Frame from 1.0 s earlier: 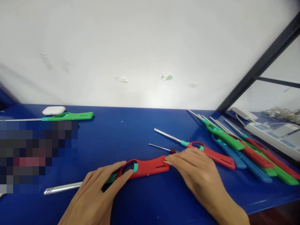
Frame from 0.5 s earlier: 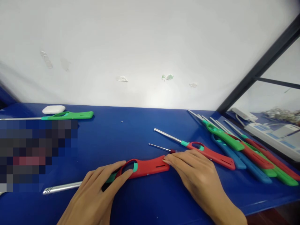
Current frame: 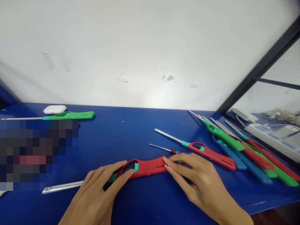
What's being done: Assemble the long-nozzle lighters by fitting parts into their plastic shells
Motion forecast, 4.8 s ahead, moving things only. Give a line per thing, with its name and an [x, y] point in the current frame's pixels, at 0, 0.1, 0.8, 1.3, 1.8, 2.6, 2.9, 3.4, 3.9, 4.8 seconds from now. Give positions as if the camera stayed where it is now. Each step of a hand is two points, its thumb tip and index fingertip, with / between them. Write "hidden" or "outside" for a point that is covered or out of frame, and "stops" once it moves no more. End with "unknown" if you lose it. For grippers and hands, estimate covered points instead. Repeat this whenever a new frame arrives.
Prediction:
small screwdriver with red and purple handle: [173, 152] [173, 152] [173, 152] [173, 152] [176, 155] [207, 156] [202, 160] [199, 160] [194, 154] [184, 148]
right hand: [172, 167]/[164, 165] [173, 167]/[165, 166] [174, 165]/[163, 159] [174, 165]/[163, 159] [177, 155]/[174, 152] [211, 153]/[204, 155] [205, 158]/[200, 161] [202, 158]/[198, 161] [195, 150]/[192, 159] [182, 139]/[184, 151]

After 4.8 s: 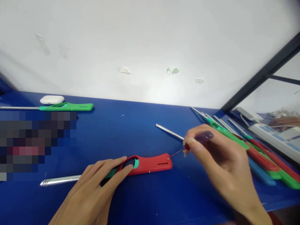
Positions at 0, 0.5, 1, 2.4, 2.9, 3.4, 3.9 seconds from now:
small screwdriver with red and purple handle: [189, 146] [191, 146] [189, 146] [183, 149] [182, 147] [182, 151] [186, 153]
right hand: [188, 136]/[188, 149] [191, 139]/[191, 150] [189, 138]/[190, 150] [188, 145]/[185, 141] [190, 143]/[182, 137] [187, 148]/[187, 145] [191, 144]/[180, 145]

